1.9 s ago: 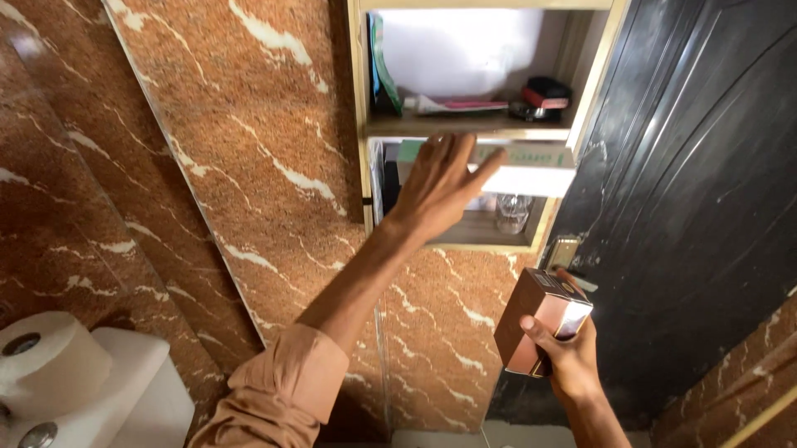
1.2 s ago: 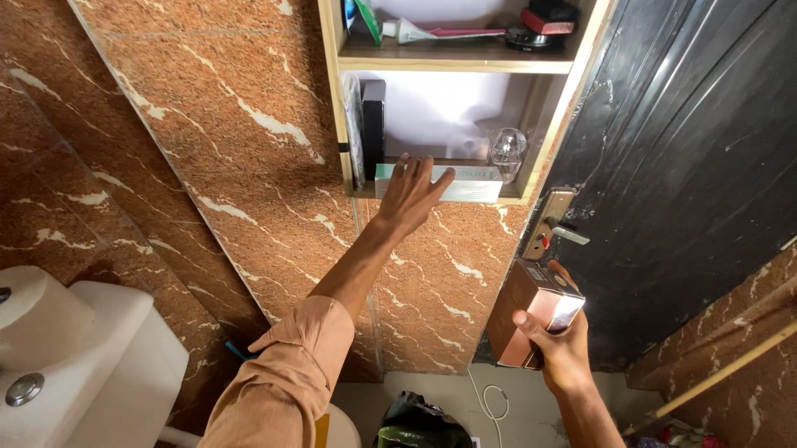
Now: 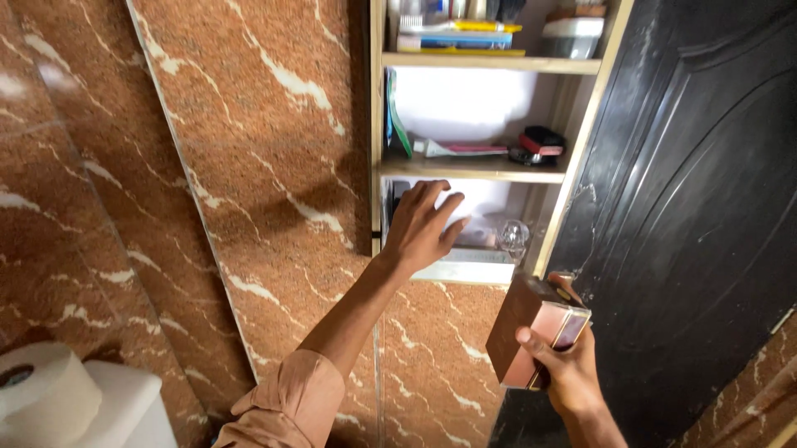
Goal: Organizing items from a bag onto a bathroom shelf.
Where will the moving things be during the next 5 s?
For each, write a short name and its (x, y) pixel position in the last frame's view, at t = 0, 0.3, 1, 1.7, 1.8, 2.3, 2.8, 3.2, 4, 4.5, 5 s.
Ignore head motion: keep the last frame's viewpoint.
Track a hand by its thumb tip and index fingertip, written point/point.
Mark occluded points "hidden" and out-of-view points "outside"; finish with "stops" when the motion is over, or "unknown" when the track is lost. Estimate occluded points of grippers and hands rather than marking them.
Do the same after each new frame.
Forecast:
copper-brown box: (536, 331) (531, 304) (552, 339) (552, 277) (554, 250) (515, 137) (468, 115) (463, 113) (466, 111) stops
toothpaste tube with pink toothbrush: (458, 149) (458, 149) (470, 150) (472, 133) (474, 126) (447, 109) (383, 128) (381, 135) (381, 148) (385, 151) (454, 160)
left hand: (464, 220)/(459, 199) (444, 165)/(450, 141) (446, 160)/(448, 150) (441, 144)/(446, 137) (440, 136)/(449, 130) (431, 134)/(432, 112) (384, 152)/(387, 141) (384, 157)/(388, 151) (384, 170)/(388, 166) (386, 173)/(390, 169) (415, 183)/(427, 156)
right hand: (518, 335)/(554, 285) (514, 304)/(558, 257) (531, 345)/(566, 303) (523, 282)/(562, 231) (525, 256)/(563, 205) (485, 140)/(522, 94) (447, 113)/(478, 84) (443, 119)/(467, 92) (460, 118)/(488, 86) (455, 127)/(485, 89) (486, 98)/(495, 92)

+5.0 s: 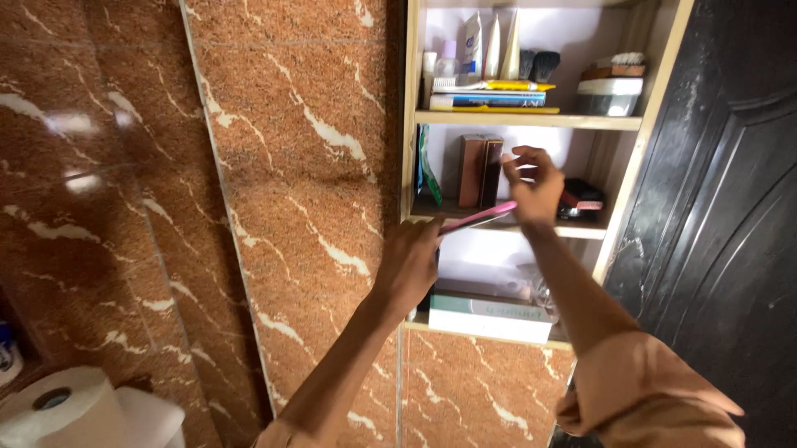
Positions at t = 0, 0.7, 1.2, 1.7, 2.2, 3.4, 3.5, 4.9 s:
toothpaste tube with pink toothbrush: (468, 220) (498, 206) (499, 207) (495, 208) (496, 211) hidden hidden hidden
left hand: (427, 241)/(440, 215) (470, 208)/(484, 194) (488, 216)/(488, 194) (475, 214)/(489, 182) (494, 233)/(490, 188) outside outside outside
right hand: (505, 156)/(515, 150) (522, 209)/(511, 209) (524, 214)/(507, 211) (521, 223)/(516, 219) (528, 246)/(527, 234) outside outside outside

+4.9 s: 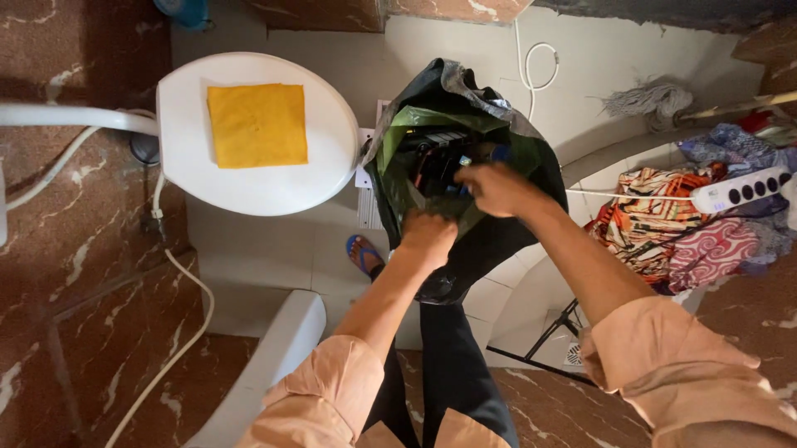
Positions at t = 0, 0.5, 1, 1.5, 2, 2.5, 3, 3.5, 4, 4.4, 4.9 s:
chunky black box with gold logo: hidden hidden hidden hidden (443, 167) (434, 151) (435, 152) (450, 163) (429, 183) (418, 178) (416, 185)
left hand: (441, 250)/(445, 232) (444, 253)/(447, 247) (443, 258)/(445, 252) (452, 256)/(450, 251) (465, 181)/(415, 145) (448, 163)/(387, 121) (446, 165)/(369, 119) (465, 176)/(385, 120) (441, 197)/(367, 140) (420, 191)/(344, 146) (422, 197)/(346, 150)
right hand: (477, 188)/(457, 173) (494, 212)/(476, 196) (457, 179)/(468, 147) (443, 182)/(450, 149) (458, 186)/(463, 139) (485, 155)/(466, 150) (496, 197)/(486, 185) (482, 177)/(487, 169) (467, 179)/(474, 167) (453, 185)/(463, 170) (448, 166)/(446, 158)

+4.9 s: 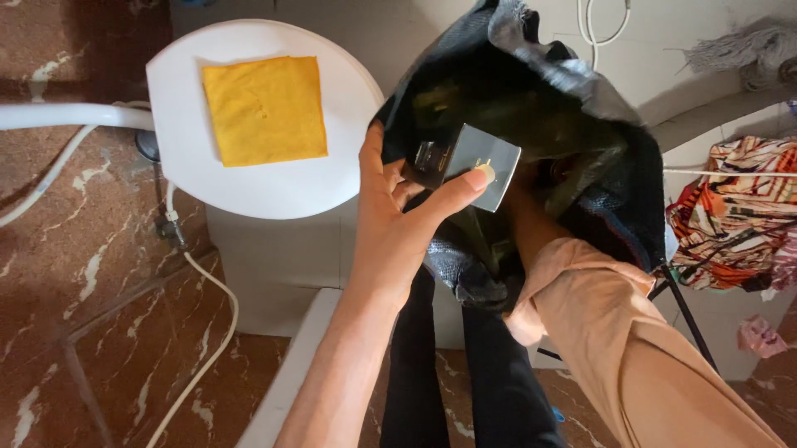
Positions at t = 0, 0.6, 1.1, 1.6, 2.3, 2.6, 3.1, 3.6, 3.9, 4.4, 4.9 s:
left hand: (479, 179)/(378, 127) (460, 209)/(377, 135) unknown
right hand: (486, 142)/(482, 134) (522, 162)/(510, 183) unknown

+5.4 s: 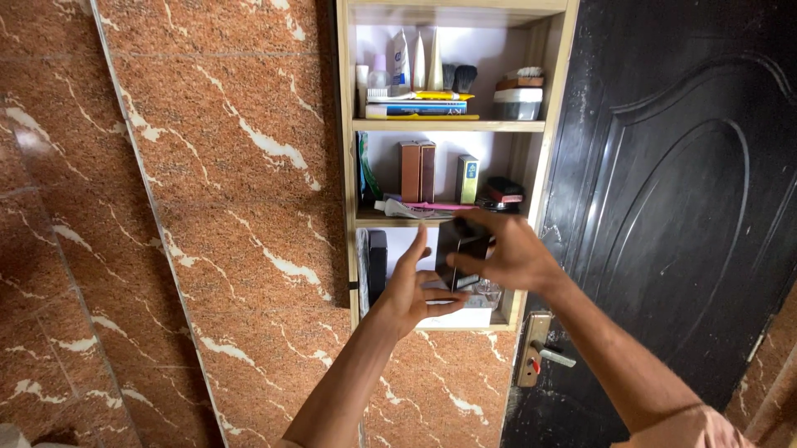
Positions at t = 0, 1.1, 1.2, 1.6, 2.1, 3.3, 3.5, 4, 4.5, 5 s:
chunky black box with gold logo: (462, 251) (447, 175) (449, 176) (450, 177) (455, 179) (455, 179) (455, 179) (455, 179) hidden hidden
left hand: (421, 231)/(434, 253) (374, 273)/(369, 260) (375, 273)/(371, 261) (392, 259)/(374, 247) (419, 175)/(397, 152) (413, 187)/(390, 163) (417, 225)/(402, 204) (409, 333)/(393, 311) outside outside
right hand: (454, 261)/(453, 215) (437, 175)/(459, 155) (441, 175)/(460, 158) (458, 178)/(458, 154) (497, 182)/(492, 163) (496, 216)/(500, 191) (491, 252)/(487, 232) (475, 330)/(471, 310) outside outside

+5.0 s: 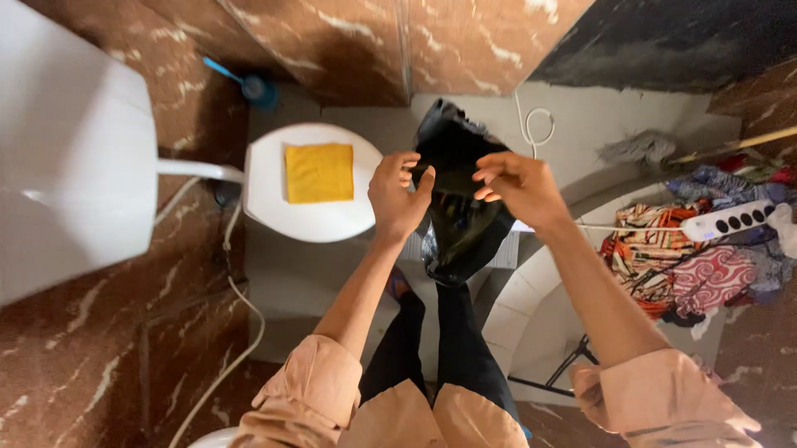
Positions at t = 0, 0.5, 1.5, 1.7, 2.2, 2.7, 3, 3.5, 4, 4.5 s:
left hand: (433, 170)/(419, 157) (457, 227)/(462, 221) (416, 254)/(418, 257) (413, 245)/(411, 250) (414, 234)/(412, 243) (410, 230)/(410, 237) (405, 225)/(406, 234) (401, 219)/(421, 191) stops
right hand: (487, 177)/(481, 164) (460, 217)/(459, 213) (474, 220)/(463, 208) (477, 264)/(462, 256) (488, 261)/(477, 265) (472, 214)/(463, 200) (468, 206)/(470, 198) (481, 196)/(478, 182) (483, 198)/(485, 183) (480, 180)/(483, 175)

